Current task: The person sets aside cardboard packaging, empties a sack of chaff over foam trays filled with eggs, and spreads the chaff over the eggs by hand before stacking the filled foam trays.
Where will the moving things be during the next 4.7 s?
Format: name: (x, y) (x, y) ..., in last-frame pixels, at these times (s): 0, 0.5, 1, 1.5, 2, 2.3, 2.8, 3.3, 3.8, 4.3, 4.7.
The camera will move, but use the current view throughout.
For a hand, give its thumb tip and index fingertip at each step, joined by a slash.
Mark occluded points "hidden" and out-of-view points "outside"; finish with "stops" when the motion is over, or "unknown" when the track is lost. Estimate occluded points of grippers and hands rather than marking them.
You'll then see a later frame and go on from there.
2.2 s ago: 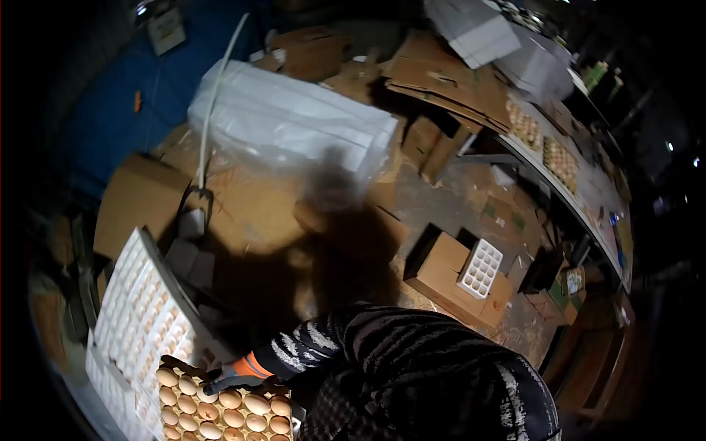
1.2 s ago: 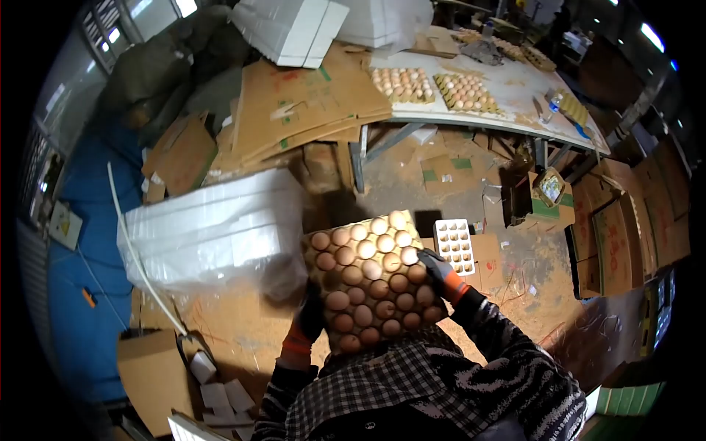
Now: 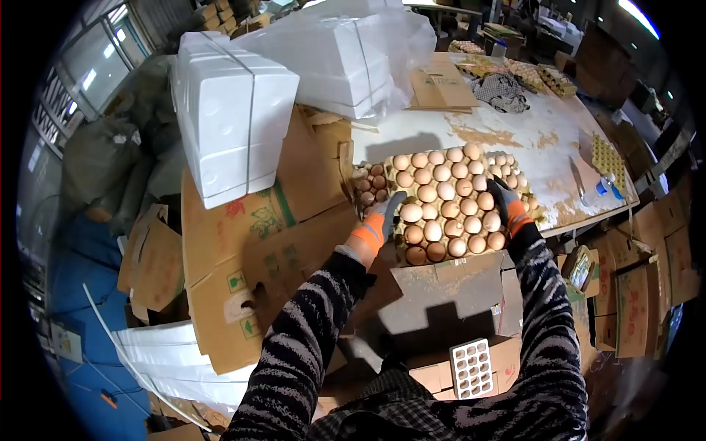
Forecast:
yellow pulp tray of eggs: (446, 205) (406, 187) (406, 184) (406, 184) (406, 184) hidden hidden hidden hidden hidden hidden
brown egg: hidden (473, 174) (473, 173) (416, 160) hidden hidden hidden hidden hidden hidden hidden
left hand: (401, 194)/(407, 197) (364, 174)/(374, 177) (365, 194)/(363, 184) (325, 329)/(325, 311) outside/(295, 429) outside unknown
right hand: (488, 186)/(480, 178) (437, 169)/(440, 167) (472, 175)/(480, 169) (415, 169)/(419, 153) (338, 216)/(331, 198) (258, 439)/(243, 428) outside outside outside outside outside

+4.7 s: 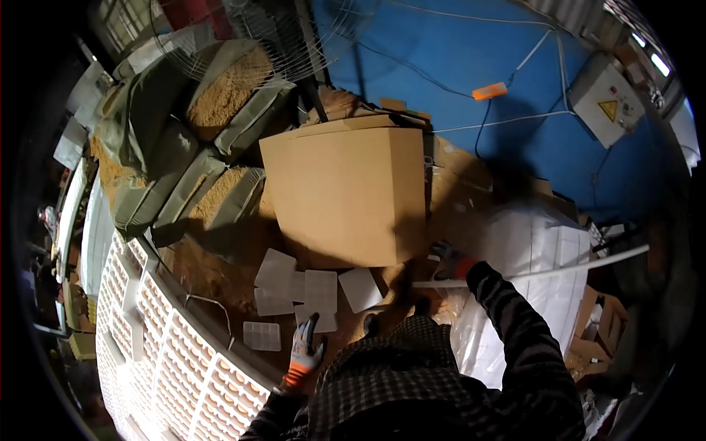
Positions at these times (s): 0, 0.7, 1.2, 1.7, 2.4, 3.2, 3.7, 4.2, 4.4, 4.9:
stack of flat brown cardboard sheets: (345, 193) (345, 186) (343, 189) (347, 203) (342, 230) (418, 208) (498, 162) (509, 171) (489, 199) (459, 201)
left hand: (323, 341)/(314, 318) (386, 359)/(369, 355) (387, 347)/(371, 348) (341, 205)/(319, 180) (336, 233)/(336, 219) (441, 173)/(447, 154) (524, 118)/(538, 102) (521, 123)/(531, 112) (482, 207)/(490, 194) (405, 257)/(401, 244)
right hand: (434, 277)/(430, 249) (362, 147)/(356, 120) (352, 135)/(354, 116) (369, 178)/(359, 162) (369, 177)/(366, 173) (499, 178)/(479, 160) (580, 145)/(566, 123) (585, 126)/(573, 115) (544, 203)/(537, 197) (520, 256)/(519, 248)

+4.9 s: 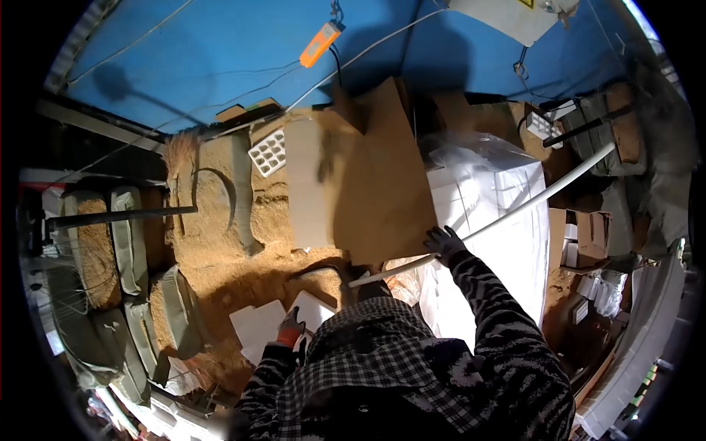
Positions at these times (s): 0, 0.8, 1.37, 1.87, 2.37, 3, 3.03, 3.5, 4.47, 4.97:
shovel with long white handle: (381, 276) (352, 311) outside (313, 424) (249, 428) outside outside outside outside outside
empty white foam tray: (313, 311) (313, 311) (313, 311) (289, 380) (220, 406) hidden hidden hidden hidden hidden
empty white foam tray: (295, 348) (295, 348) (295, 348) (295, 348) (264, 377) hidden hidden hidden hidden hidden
empty white foam tray: (268, 322) (268, 322) (268, 322) (268, 322) (205, 370) (193, 375) stops
empty white foam tray: (245, 324) (245, 324) (245, 324) (245, 324) (223, 351) (242, 365) (242, 365) (242, 365) (225, 379) (227, 403)
empty white foam tray: (271, 379) (271, 379) (271, 379) (271, 379) (253, 382) (224, 386) (225, 390) (229, 401) (241, 428) (241, 428)
left hand: (306, 323)/(297, 307) (331, 379)/(322, 373) (371, 371)/(371, 360) (379, 333)/(372, 325) (285, 369)/(283, 368) (336, 361)/(336, 357) (336, 365)/(339, 361) (286, 373)/(287, 373) (276, 362)/(284, 365) (281, 377)/(289, 380)
right hand: (437, 249)/(433, 238) (486, 269)/(483, 260) (478, 352)/(468, 330) (437, 366)/(426, 339) (306, 390)/(295, 378) (345, 426)/(344, 408) (351, 429)/(351, 410) (323, 413)/(308, 405) outside outside

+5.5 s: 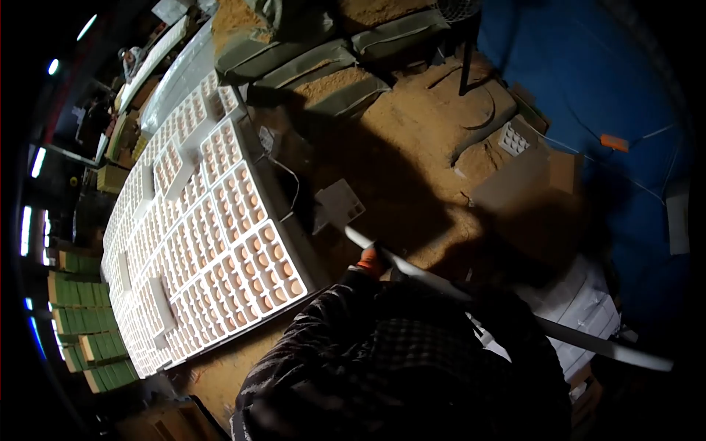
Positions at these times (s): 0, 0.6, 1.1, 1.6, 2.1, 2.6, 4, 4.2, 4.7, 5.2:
shovel with long white handle: (373, 248) (418, 255) (342, 220) (362, 200) (486, 227) (480, 258) hidden hidden hidden hidden
empty white foam tray: (334, 206) (309, 202) (288, 167) (300, 187) (317, 212) hidden hidden hidden hidden hidden
empty white foam tray: (345, 201) (334, 194) (300, 158) (303, 164) (306, 172) (306, 172) hidden hidden hidden hidden
green woven sack of chaff: (259, 20) (259, 20) (259, 20) (259, 20) (259, 20) (259, 20) outside outside (245, 3) (213, 18)
left hand: (380, 238)/(390, 241) (457, 275)/(459, 273) (364, 220)/(371, 222) (391, 216)/(389, 213) (498, 254)/(500, 259) (389, 230)/(391, 228) (278, 27)/(255, 22) (273, 25)/(259, 22) (260, 37)/(258, 32) (189, 72)/(191, 71)
right hand: (457, 306)/(457, 284) (524, 309)/(520, 294) (436, 261)/(434, 250) (473, 250)/(467, 224) (558, 330)/(562, 305) (557, 297)/(558, 289) outside outside outside outside

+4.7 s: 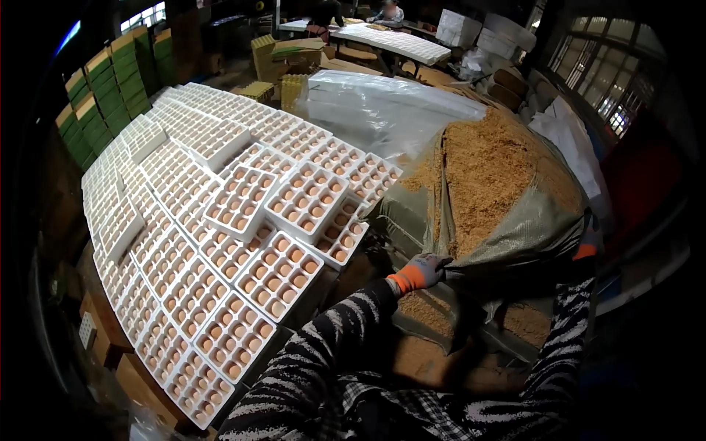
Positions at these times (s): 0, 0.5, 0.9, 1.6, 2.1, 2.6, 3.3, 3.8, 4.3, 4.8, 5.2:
green woven sack of chaff: (491, 198) (457, 207) (453, 249) (474, 260) (479, 258) (495, 250) stops
clump of brown chaff: hidden hidden hidden hidden hidden hidden (430, 285) (430, 275) (438, 262) (447, 236) (295, 216)
left hand: (441, 270)/(449, 256) (349, 202)/(356, 196) (315, 310)/(324, 290) (366, 347)/(374, 342) (375, 322)/(380, 310) unknown
right hand: (591, 214)/(585, 210) (545, 202)/(541, 197) (535, 266)/(537, 257) (514, 357)/(523, 353) (530, 346)/(534, 325) (493, 317)/(504, 263) (485, 315)/(494, 263) (494, 312)/(499, 263) (494, 297)/(501, 248) (523, 309)/(513, 254) (187, 237)/(185, 206)

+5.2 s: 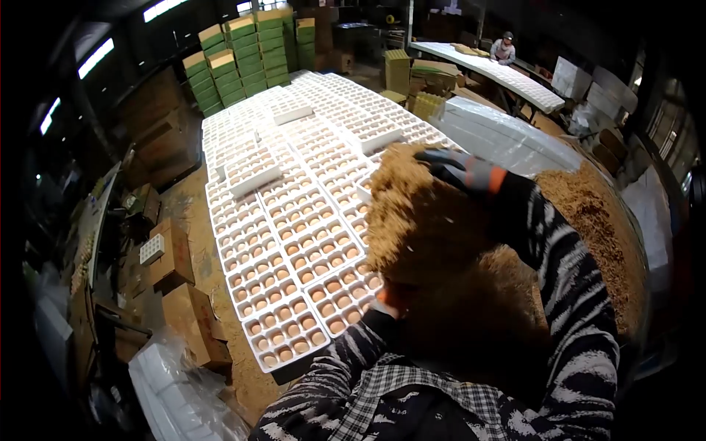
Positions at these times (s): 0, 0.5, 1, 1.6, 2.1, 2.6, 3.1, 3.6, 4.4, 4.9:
green woven sack of chaff: (579, 237) (579, 237) (579, 237) (579, 237) (579, 237) (579, 237) (579, 237) (579, 237) (577, 287) (579, 284)
clump of brown chaff: (425, 215) (322, 135) stops
clump of brown chaff: hidden hidden (575, 228) (581, 229) (564, 243) (565, 245) (561, 236) (418, 161) (330, 160) (330, 160)
left hand: (401, 258)/(403, 247) (395, 197)/(402, 198) (542, 256)/(544, 254) unknown
right hand: (432, 172)/(420, 154) (480, 271)/(482, 236) (621, 231)/(629, 213) (604, 220)/(603, 203) (602, 254)/(603, 225) (602, 241)/(602, 216) (604, 230)/(603, 206) (423, 110)/(421, 91) (626, 365)/(640, 365) (611, 375)/(618, 361)

